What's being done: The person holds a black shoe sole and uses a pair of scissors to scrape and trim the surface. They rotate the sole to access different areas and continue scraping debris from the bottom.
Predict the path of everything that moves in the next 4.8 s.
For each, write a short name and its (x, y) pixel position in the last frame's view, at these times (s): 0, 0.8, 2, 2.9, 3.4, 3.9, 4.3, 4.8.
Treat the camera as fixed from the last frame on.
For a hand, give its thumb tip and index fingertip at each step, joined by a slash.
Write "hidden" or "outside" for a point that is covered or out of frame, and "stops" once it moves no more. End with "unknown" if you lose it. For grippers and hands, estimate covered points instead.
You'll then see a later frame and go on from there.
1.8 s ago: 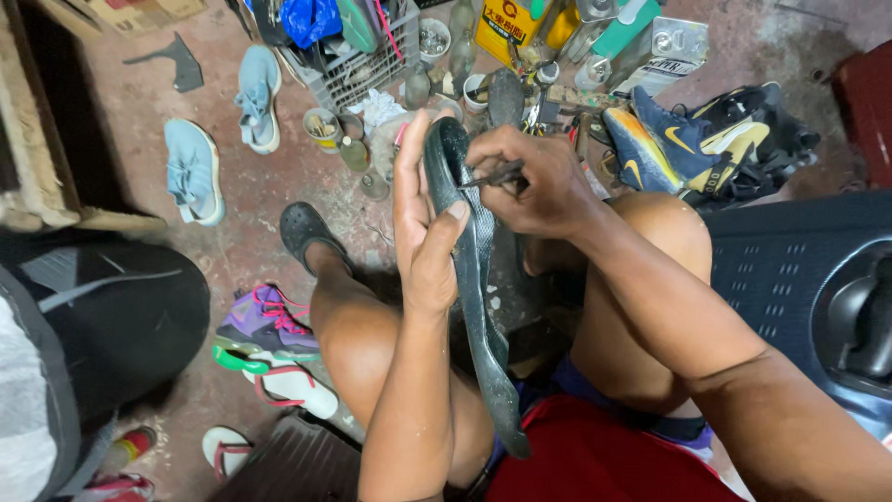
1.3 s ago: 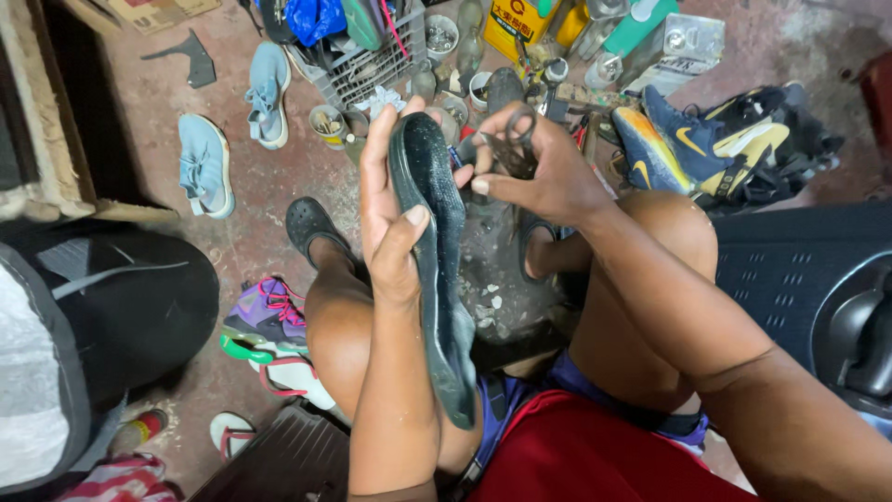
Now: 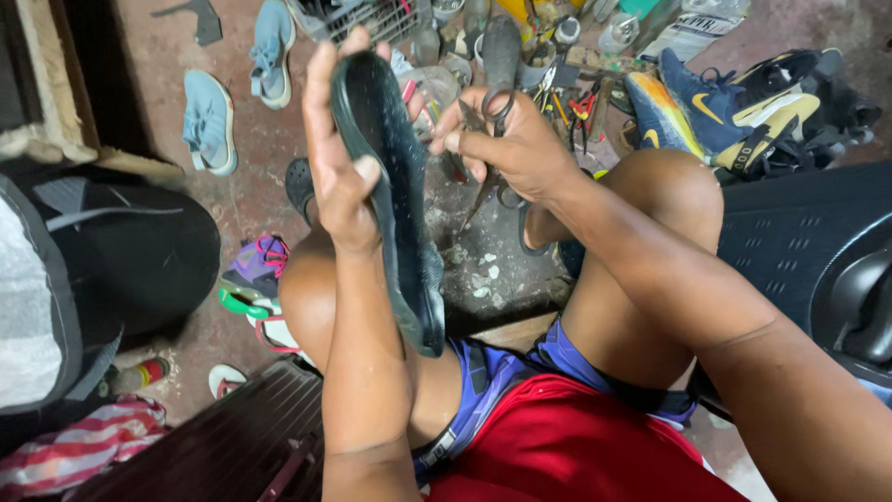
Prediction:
black shoe sole: (394, 202) (293, 237) (415, 221) (407, 168) stops
metal scissors: (485, 146) hidden hidden (509, 139) (491, 137) (471, 134) stops
left hand: (368, 164)/(325, 53) (208, 193)/(219, 147) (420, 181)/(407, 188) (475, 159)/(470, 155) (502, 186)/(498, 186) (452, 210)/(451, 209) (435, 180)/(433, 180) (414, 153)/(374, 141)
right hand: (449, 139)/(442, 134) (449, 120)/(450, 133) unknown

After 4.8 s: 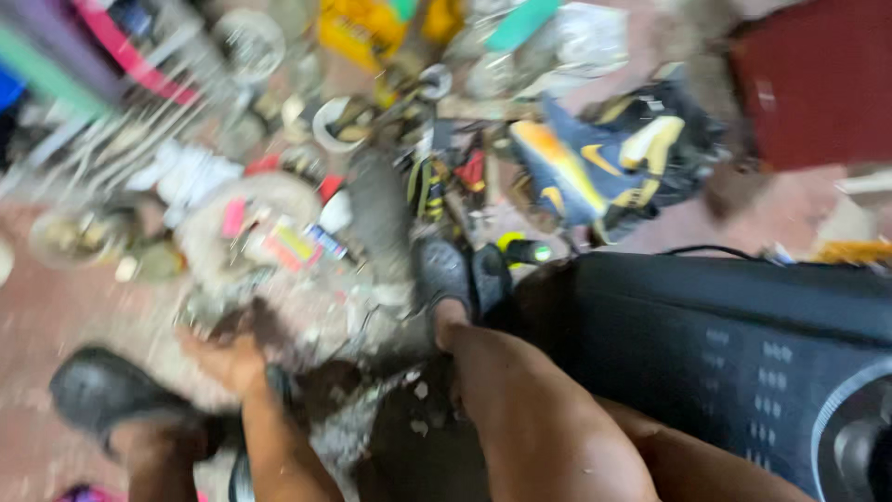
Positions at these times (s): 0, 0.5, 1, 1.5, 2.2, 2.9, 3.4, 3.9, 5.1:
black shoe sole: (276, 418) (276, 418) (276, 418) (276, 418) (276, 418) (276, 418) (276, 418) (276, 418) outside
small clear glass bottle: (212, 312) (218, 308) (295, 336) (377, 338) (378, 349) (370, 348) (311, 350) (180, 317) hidden
small whitish cloth wad: hidden hidden hidden (400, 299) (396, 309) hidden hidden hidden outside
left hand: (253, 300)/(179, 309) (238, 300)/(191, 312) (314, 333)/(268, 340) (393, 348)/(358, 328) (394, 358)/(366, 334) (385, 360)/(359, 332) (330, 351)/(287, 345) (213, 315)/(152, 320) outside/(124, 489)
right hand: (454, 273)/(460, 273) (490, 311)/(498, 311) (481, 283)/(487, 283) (404, 305)/(399, 296) (393, 306)/(389, 300) (391, 299)/(380, 296) (381, 305)/(372, 298) (386, 304)/(375, 299) outside

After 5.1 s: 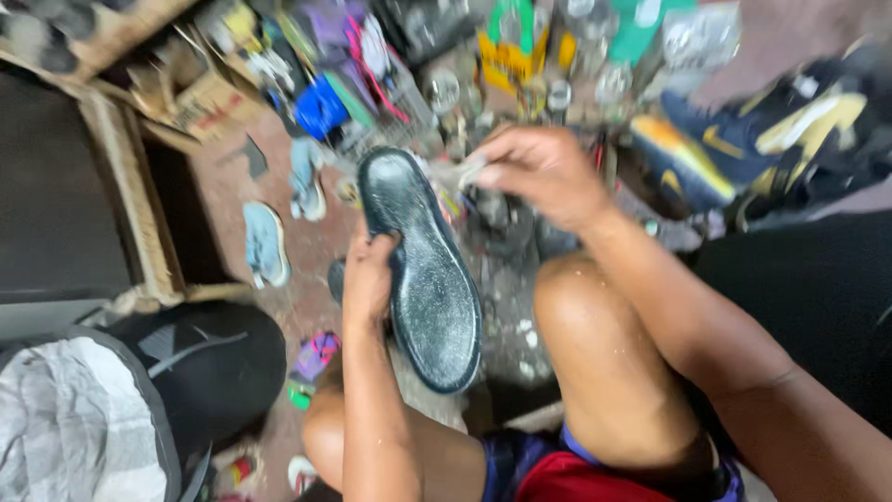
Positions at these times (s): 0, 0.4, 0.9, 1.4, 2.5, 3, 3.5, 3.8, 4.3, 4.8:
black shoe sole: (422, 272) (406, 267) (442, 259) (467, 275) (391, 250) (448, 191) (443, 187) (432, 175) (381, 195) (355, 200)
small whitish cloth wad: (467, 172) (408, 222) (501, 179) (460, 252) (466, 266) (490, 216) (457, 192) (451, 224) (437, 316) (431, 313)
left hand: (392, 242)/(391, 213) (310, 231)/(365, 173) (359, 218)/(422, 172) (412, 216)/(429, 176) (294, 235)/(347, 170) (412, 232)/(451, 201) (429, 236)/(454, 191) (413, 238)/(440, 186) (366, 273)/(385, 157) (355, 277)/(384, 166)
right hand: (485, 175)/(475, 162) (420, 229)/(409, 213) (500, 193)/(497, 176) (463, 242)/(462, 229) (472, 282)/(464, 277) (491, 223)/(492, 212) (467, 204)/(465, 196) (463, 241)/(465, 236) (450, 309)/(440, 301) (445, 312)/(429, 307)

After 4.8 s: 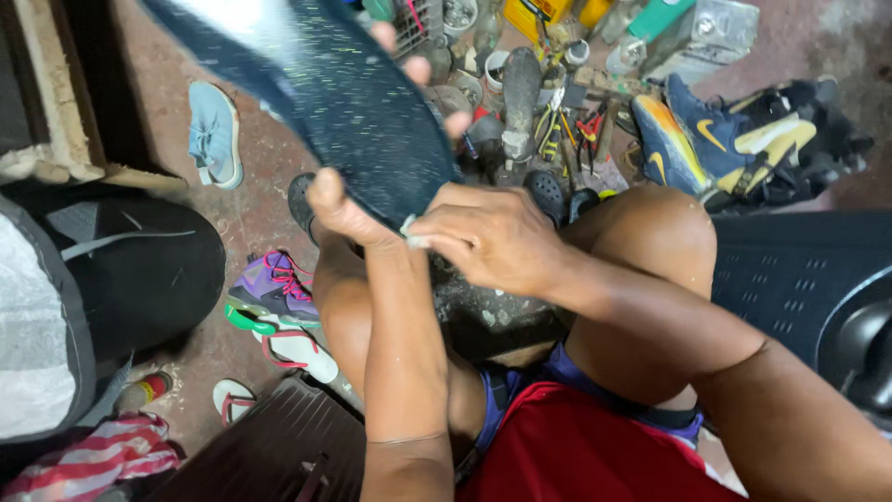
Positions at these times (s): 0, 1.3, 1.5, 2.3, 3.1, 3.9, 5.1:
black shoe sole: (328, 91) (437, 122) (446, 147) (475, 157) (252, 151) (236, 124) (245, 61)
metal scissors: hidden hidden hidden hidden (453, 250) hidden (435, 176)
small whitish cloth wad: (414, 231) (424, 150) (426, 152) (461, 22) (471, 227) hidden hidden
left hand: (327, 177)/(363, 52) (392, 117)/(439, 67) (405, 129)/(436, 91) (423, 138)/(491, 135) (156, 176)/(215, 95) (177, 134)/(223, 77) (99, 72)/outside
right hand: (429, 232)/(412, 223) (432, 145)/(428, 139) (439, 138)/(432, 130) (479, 50)/(478, 39) (479, 233)/(472, 228) (452, 220)/(463, 217) (432, 182)/(440, 185)

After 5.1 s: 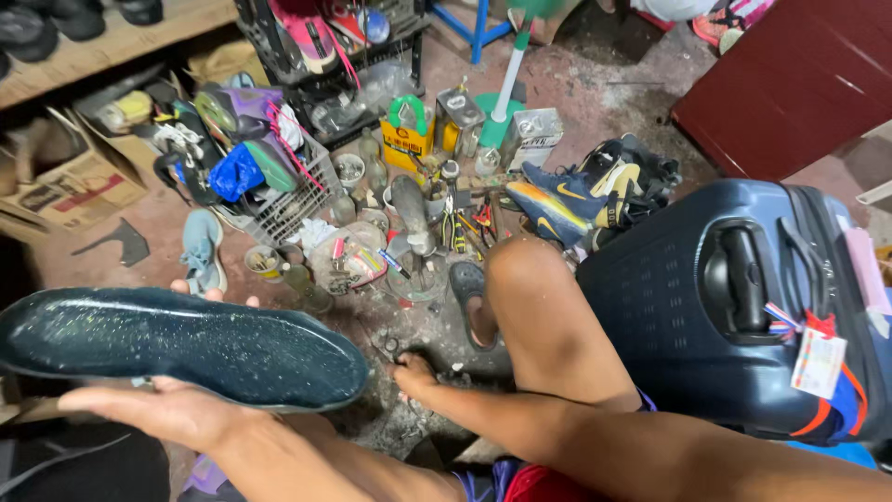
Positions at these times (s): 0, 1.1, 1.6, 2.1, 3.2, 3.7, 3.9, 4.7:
black shoe sole: (181, 346) (166, 491) outside outside outside outside stops
metal scissors: (386, 353) (594, 326) (511, 371) (445, 414) (386, 446) (390, 450) (382, 442) (396, 451)
left hand: (50, 412)/(127, 303) outside/(89, 472) outside outside (307, 501)/(348, 455) outside/(359, 470) outside/(361, 464) outside/(357, 464)
right hand: (385, 360)/(393, 359) (585, 301)/(568, 300) (499, 364)/(489, 357) (431, 415)/(426, 405) (404, 449)/(401, 435) (400, 452)/(395, 437) stops

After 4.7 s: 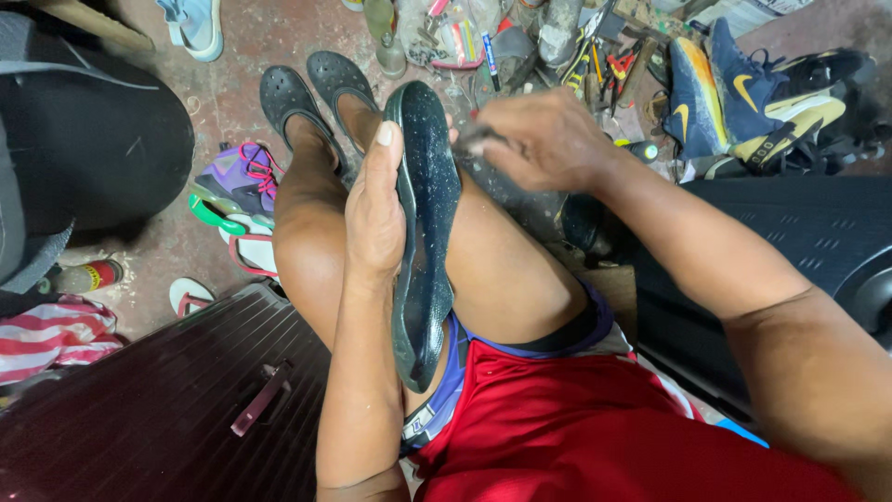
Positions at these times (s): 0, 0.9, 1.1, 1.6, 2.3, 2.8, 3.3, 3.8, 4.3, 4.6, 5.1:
black shoe sole: (422, 234) (427, 251) (418, 260) (407, 267) (406, 264) (388, 268) (385, 268) (388, 274) (386, 276) (388, 279) (392, 271)
metal scissors: (478, 138) (477, 106) (468, 94) (476, 111) (482, 90) (484, 99) (481, 89) (483, 109) (484, 107) (491, 115) (484, 92)
left hand: (377, 128)/(437, 122) (383, 118)/(436, 126) (383, 113)/(441, 140) (391, 101)/(450, 135) (393, 102)/(450, 135) (400, 93)/(449, 144) (404, 96)/(446, 147) (411, 94)/(443, 141) (414, 98)/(443, 142) (415, 98)/(441, 138) (422, 109)/(436, 138)
right hand: (477, 144)/(481, 129) (490, 112)/(495, 96) (491, 112)/(496, 96) (492, 110)/(499, 96) (497, 105)/(504, 87) (500, 107)/(505, 88) (497, 104)/(499, 92) (503, 115)/(506, 100) (500, 117)/(507, 105) (505, 119)/(508, 109) (497, 118)/(495, 104)

